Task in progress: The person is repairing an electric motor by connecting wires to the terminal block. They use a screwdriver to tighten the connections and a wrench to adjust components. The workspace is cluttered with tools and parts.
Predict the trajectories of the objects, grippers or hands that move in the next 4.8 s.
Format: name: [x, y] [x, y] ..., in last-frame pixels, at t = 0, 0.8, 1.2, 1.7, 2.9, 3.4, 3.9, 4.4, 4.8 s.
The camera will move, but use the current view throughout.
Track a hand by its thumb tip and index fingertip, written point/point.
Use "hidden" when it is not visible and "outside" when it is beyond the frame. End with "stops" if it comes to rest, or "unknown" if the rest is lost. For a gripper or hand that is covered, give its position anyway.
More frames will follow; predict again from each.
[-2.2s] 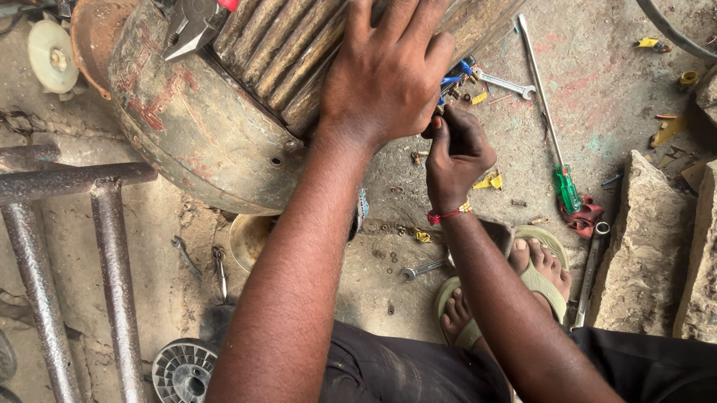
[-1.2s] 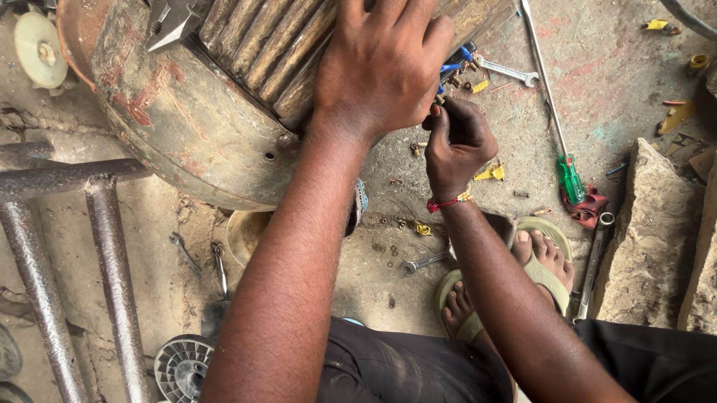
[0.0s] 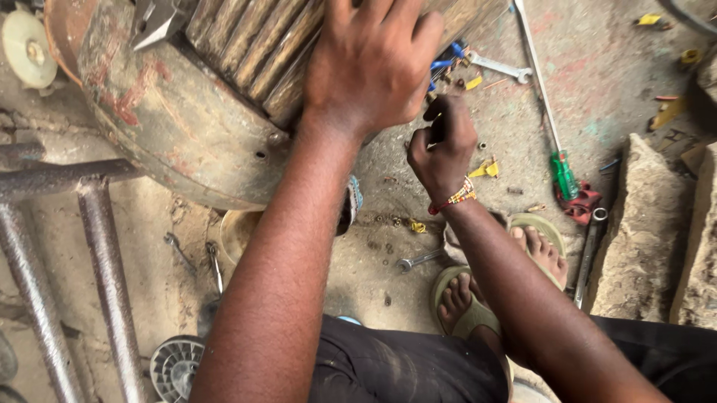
left hand: [407, 48]/[407, 36] [407, 51]/[406, 43] [406, 51]/[407, 43] [410, 48]/[411, 38] [409, 38]/[405, 22] [388, 32]/[369, 19] [384, 23]/[372, 12] [404, 20]/[380, 17] [391, 51]/[389, 30]
right hand: [432, 127]/[432, 108] [431, 117]/[431, 106] [425, 123]/[427, 120] [424, 130]/[423, 125] [439, 71]/[441, 83] [402, 92]/[407, 89] [401, 94]/[408, 86] [402, 108]/[410, 90] [425, 101]/[427, 91]

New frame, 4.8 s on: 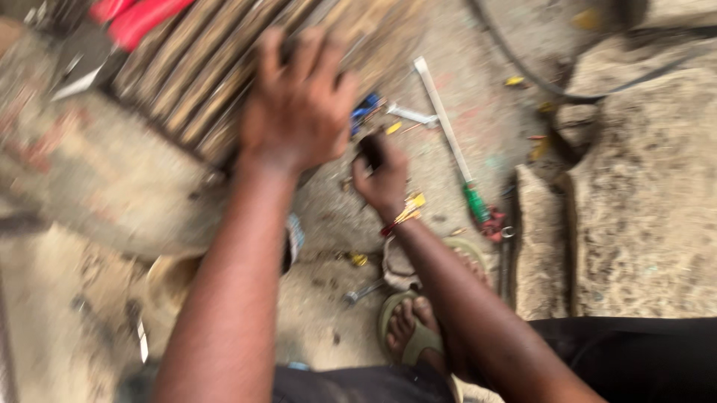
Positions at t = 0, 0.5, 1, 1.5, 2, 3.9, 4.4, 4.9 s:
left hand: [330, 111]/[327, 94] [329, 103]/[325, 92] [331, 99]/[328, 96] [362, 113]/[361, 97] [403, 230]/[398, 217] unknown
right hand: [360, 154]/[362, 146] [354, 162]/[358, 156] [397, 137]/[397, 126] [420, 154]/[431, 138] [400, 248]/[415, 235] unknown

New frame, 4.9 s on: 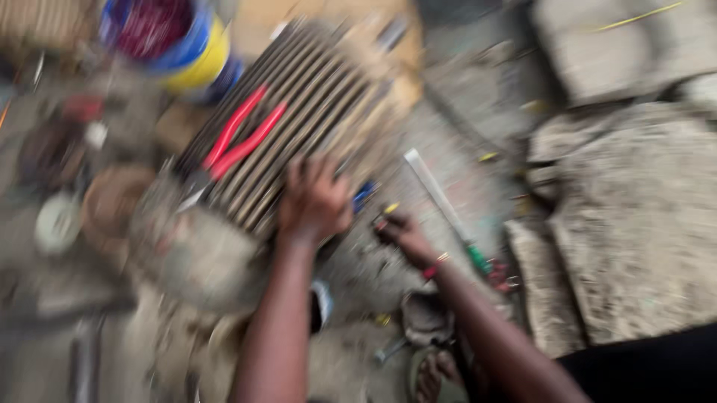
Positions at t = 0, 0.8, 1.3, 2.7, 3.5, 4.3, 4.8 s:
small silver open-ended wrench: hidden [346, 224] [341, 227] [329, 259] [346, 225] [347, 224] [322, 256]
left hand: [342, 199]/[337, 187] [312, 201]/[306, 198] [307, 203]/[302, 193] [303, 196]/[299, 196] [302, 198]/[300, 194] [299, 197]/[298, 193] [299, 203]/[300, 200]
right hand: [380, 226]/[379, 227] [346, 225]/[346, 228] [340, 225]/[345, 230] [339, 233]/[335, 238] [344, 222]/[345, 225] [349, 225]/[348, 228] [338, 239]/[332, 252]

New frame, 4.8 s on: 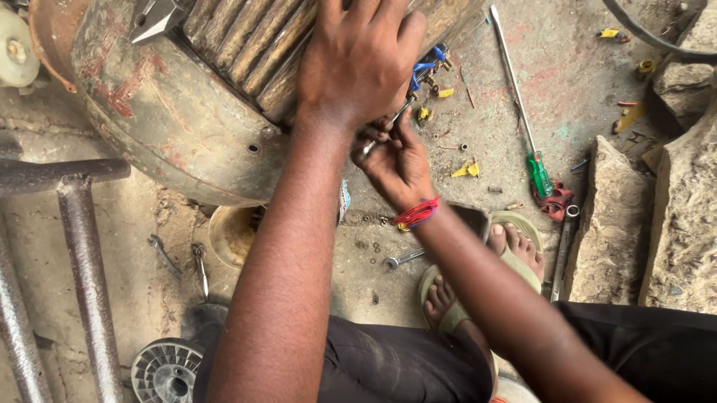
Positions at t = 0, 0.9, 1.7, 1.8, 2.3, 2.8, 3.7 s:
small silver open-ended wrench: [384, 128] hidden [439, 84] [434, 92] [426, 101] [427, 96] hidden
left hand: [389, 39]/[394, 35] [389, 33]/[391, 31] [417, 49]/[394, 16] [414, 50]/[391, 20] [382, 30]/[390, 20] [386, 32]/[390, 17] [382, 35]/[385, 26]
right hand: [411, 114]/[397, 128] [414, 103]/[405, 105] [427, 83]/[434, 82] [419, 89]/[423, 90] [424, 101]/[419, 116] [424, 94]/[427, 95] [411, 126]/[402, 148]

